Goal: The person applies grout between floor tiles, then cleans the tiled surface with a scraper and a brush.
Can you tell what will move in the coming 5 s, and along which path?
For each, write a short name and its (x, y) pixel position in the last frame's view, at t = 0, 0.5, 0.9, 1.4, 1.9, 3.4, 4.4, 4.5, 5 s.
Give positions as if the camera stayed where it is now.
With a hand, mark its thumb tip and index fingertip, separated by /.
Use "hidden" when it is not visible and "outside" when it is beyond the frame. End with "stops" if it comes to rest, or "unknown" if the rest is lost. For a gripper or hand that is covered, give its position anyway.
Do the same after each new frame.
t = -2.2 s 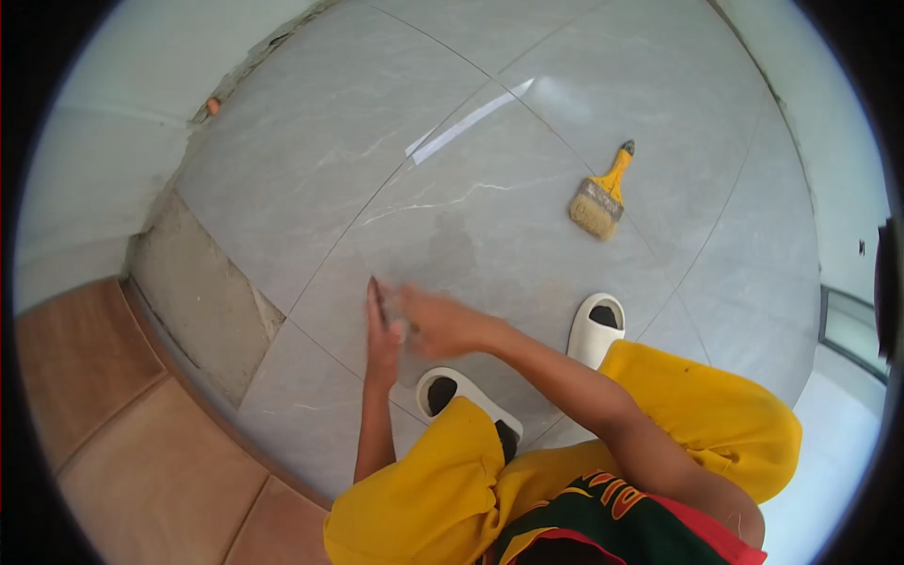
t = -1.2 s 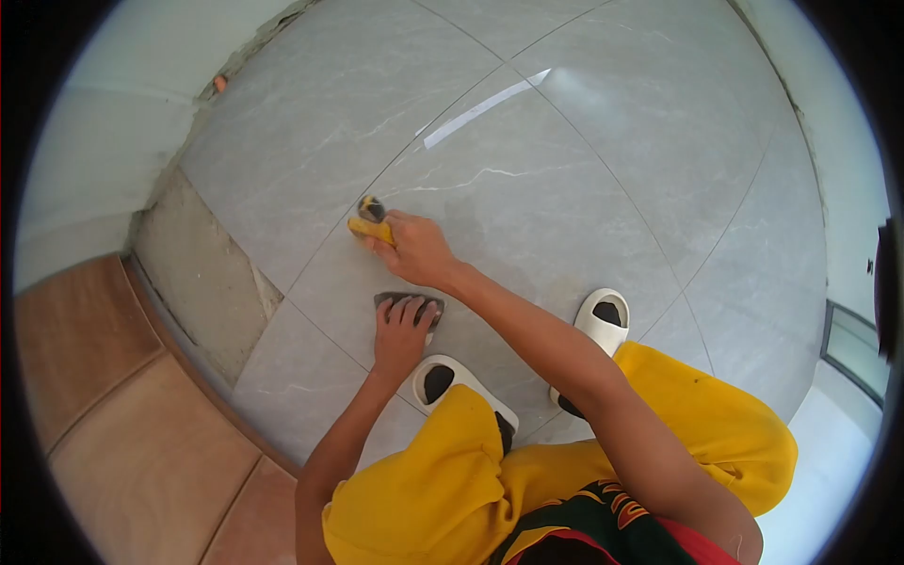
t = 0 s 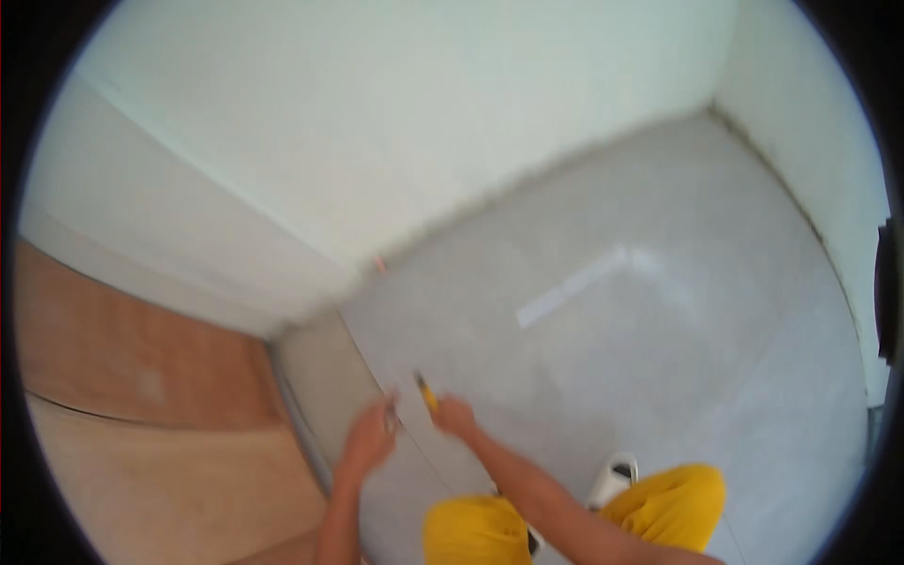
yellow-handled paint brush: (431, 400) (756, 342) hidden hidden hidden hidden hidden hidden hidden

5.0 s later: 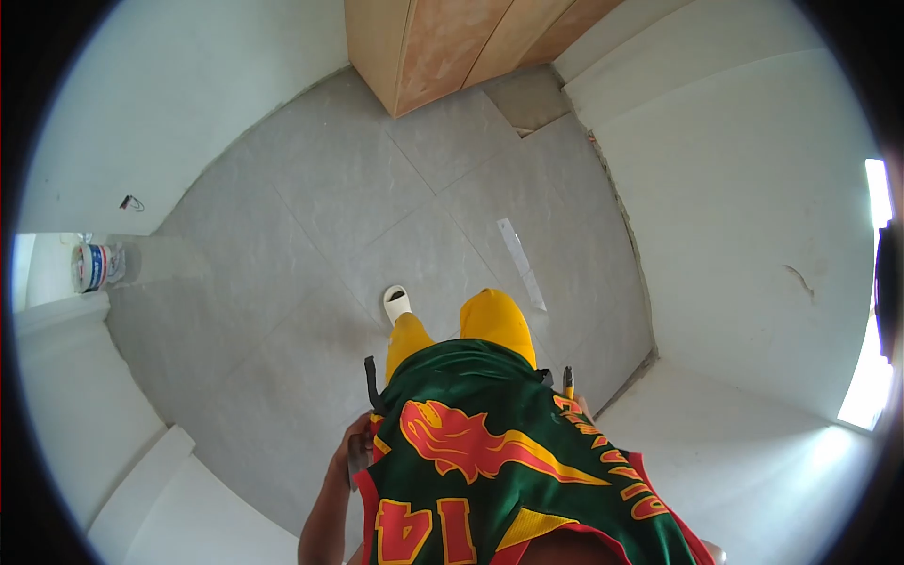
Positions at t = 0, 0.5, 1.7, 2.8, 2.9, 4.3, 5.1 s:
yellow-handled paint brush: (568, 387) (565, 381) (627, 334) (625, 314) (608, 338) (615, 353) (627, 345)
left hand: (371, 417)/(380, 422) (394, 415)/(397, 414) (551, 363)/(543, 364) (567, 307)/(558, 312) (558, 298)/(549, 303) (545, 260)/(535, 266) (671, 203)/(663, 202)
right hand: (552, 397)/(551, 400) (556, 397)/(560, 402) (627, 337)/(622, 347) (624, 320)/(620, 322) (608, 347)/(605, 348) (612, 365)/(610, 363) (625, 339)/(620, 339)

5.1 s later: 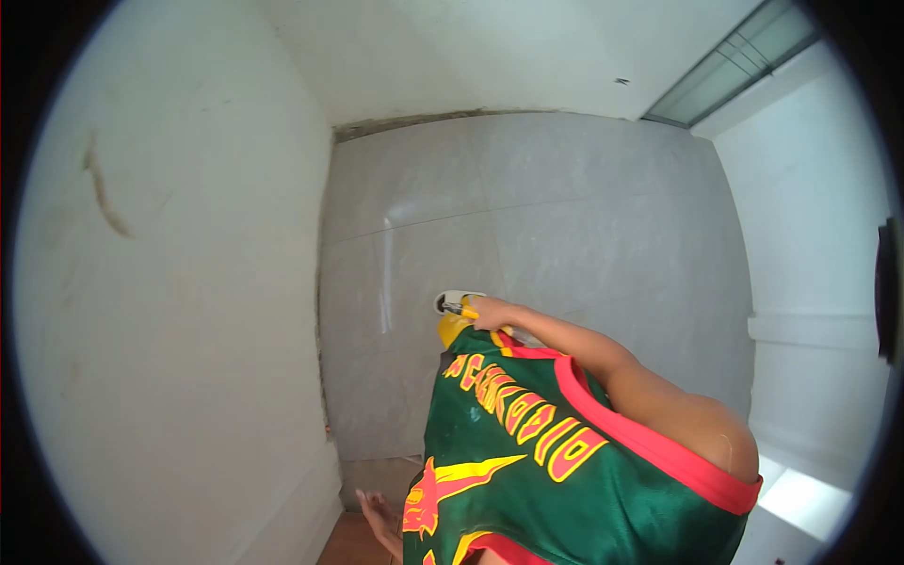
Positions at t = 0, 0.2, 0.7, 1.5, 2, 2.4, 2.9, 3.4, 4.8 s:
yellow-handled paint brush: (469, 308) (493, 303) (484, 300) (494, 337) (428, 371) (398, 379) (403, 340) (404, 346) (393, 302)
metal scraper with wooden grip: hidden (435, 472) (466, 471) (508, 467) (470, 488) (447, 413) (423, 407) (423, 391) (430, 391)
left hand: (364, 494)/(376, 496) (418, 469)/(429, 469) (513, 455)/(521, 450) (511, 478)/(511, 475) (468, 493)/(466, 490) (448, 412)/(443, 412) (423, 406)/(421, 409) (420, 393)/(418, 395) (426, 393)/(430, 395)
right hand: (475, 326)/(475, 322) (503, 308)/(486, 293) (500, 300)/(500, 297) (503, 326)/(498, 322) (415, 354)/(419, 346) (393, 367)/(394, 367) (400, 334)/(398, 334) (402, 341)/(401, 340) (393, 302)/(392, 299)

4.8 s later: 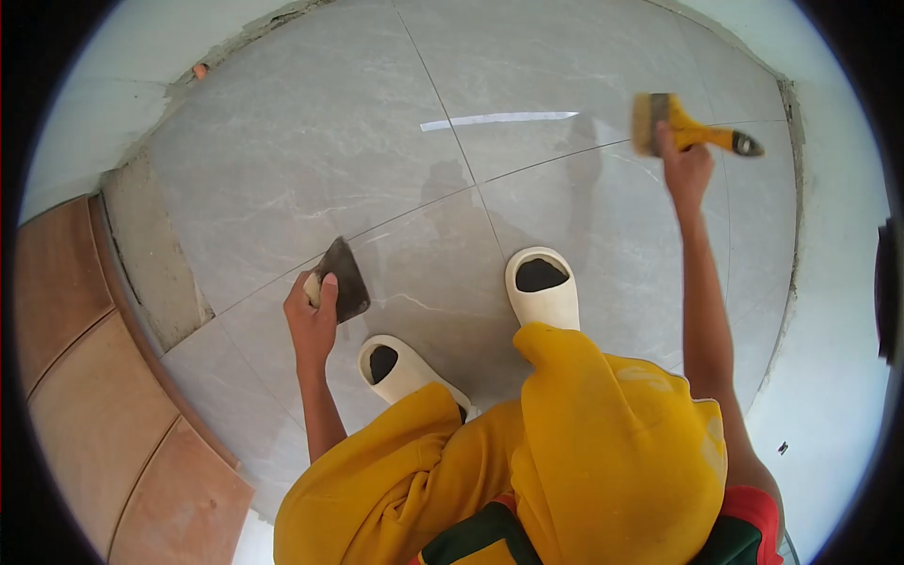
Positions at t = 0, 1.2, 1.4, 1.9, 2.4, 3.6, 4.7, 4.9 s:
yellow-handled paint brush: (675, 129) (658, 148) (658, 148) (658, 148) (658, 148) (668, 141) (663, 134) (661, 135)
metal scraper with wooden grip: (338, 281) (497, 235) (497, 246) (511, 209) (505, 191) (315, 228) (252, 59) (285, 42)
left hand: (327, 274)/(325, 281) (383, 275)/(416, 255) (333, 276)/(361, 257) (355, 282)/(376, 272) (357, 276)/(371, 266) (315, 233)/(305, 220) (253, 52)/(245, 50) (275, 55)/(283, 34)
right hand: (654, 127)/(652, 121) (522, 250)/(507, 227) (514, 254)/(506, 240) (512, 210)/(520, 209) (506, 181)/(522, 187) (666, 137)/(688, 126) (663, 144)/(675, 141) (664, 146)/(675, 142)

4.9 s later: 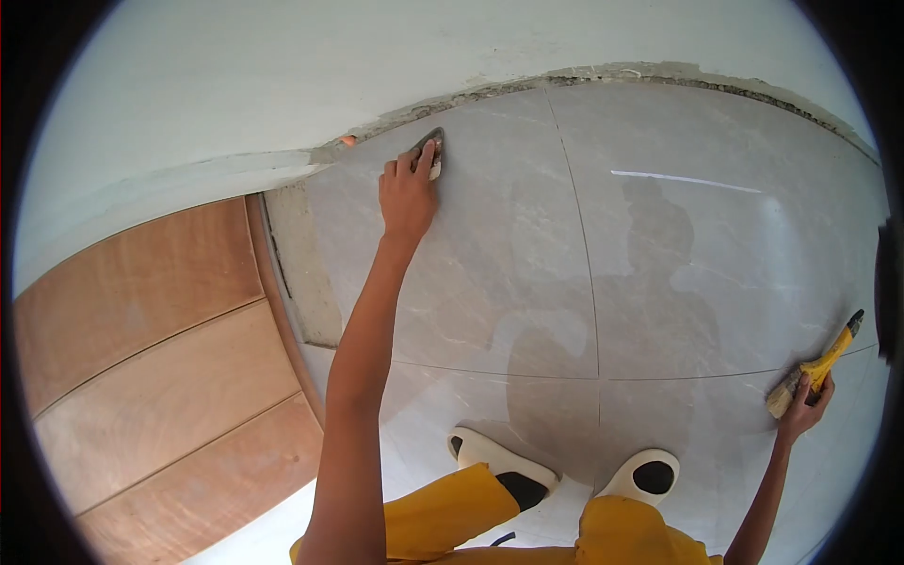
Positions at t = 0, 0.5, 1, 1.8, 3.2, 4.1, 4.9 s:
yellow-handled paint brush: (809, 374) (810, 373) (812, 375) (814, 376) (811, 384) (473, 178) (772, 149)
metal scraper with wooden grip: (428, 153) (484, 141) (530, 116) (524, 130) (581, 402) (480, 382) (536, 389)
left hand: (418, 169)/(423, 142) (460, 151)/(478, 129) (521, 137)/(541, 119) (529, 106)/(507, 95) (585, 384)/(567, 369) (475, 377)/(462, 386) (538, 389)/(528, 380)
right hand: (810, 377)/(825, 370) (810, 375)/(826, 368) (809, 374)/(827, 367) (808, 374)/(827, 367) (807, 373)/(824, 367) (512, 178)/(518, 153) (737, 145)/(752, 154)

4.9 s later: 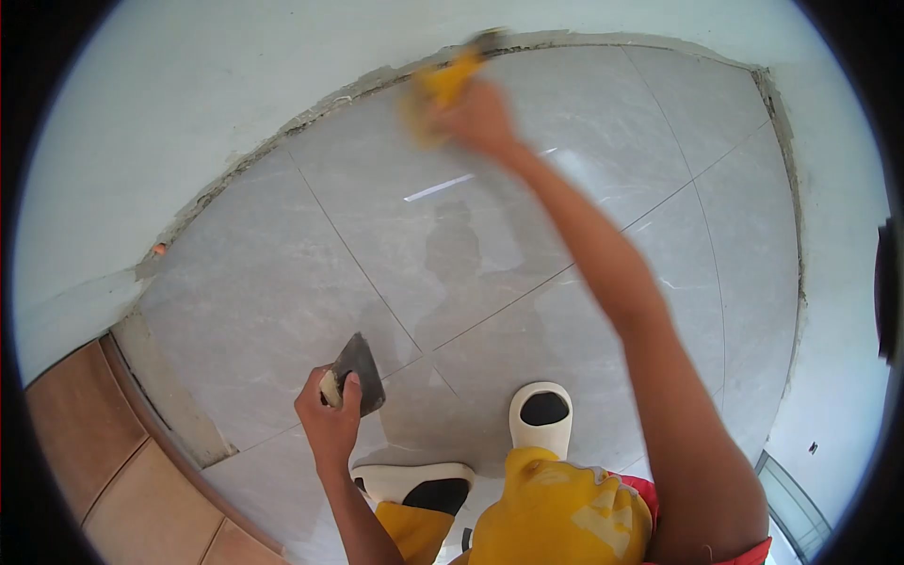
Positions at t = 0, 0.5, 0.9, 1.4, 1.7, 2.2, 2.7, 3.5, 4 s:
yellow-handled paint brush: (441, 89) (441, 314) (721, 173) (716, 329) (718, 377) (720, 373) (717, 371) (717, 366) (714, 356)
metal scraper with wooden grip: (353, 377) (330, 366) (318, 380) (394, 241) (576, 267) (582, 237) (610, 259) (529, 331) (630, 336)
left hand: (353, 376)/(344, 374) (326, 367)/(314, 366) (320, 372)/(307, 370) (408, 226)/(387, 219) (578, 246)/(559, 227) (590, 216)/(571, 194) (622, 245)/(608, 228) (531, 328)/(525, 309) (608, 343)/(614, 332)
right hand: (432, 107)/(455, 106) (467, 283)/(474, 251) (710, 185)/(720, 166) (718, 328)/(717, 330) (722, 377)/(716, 382) (722, 373)/(715, 384) (722, 372)/(715, 382) (722, 367)/(718, 379) (621, 355)/(611, 327)

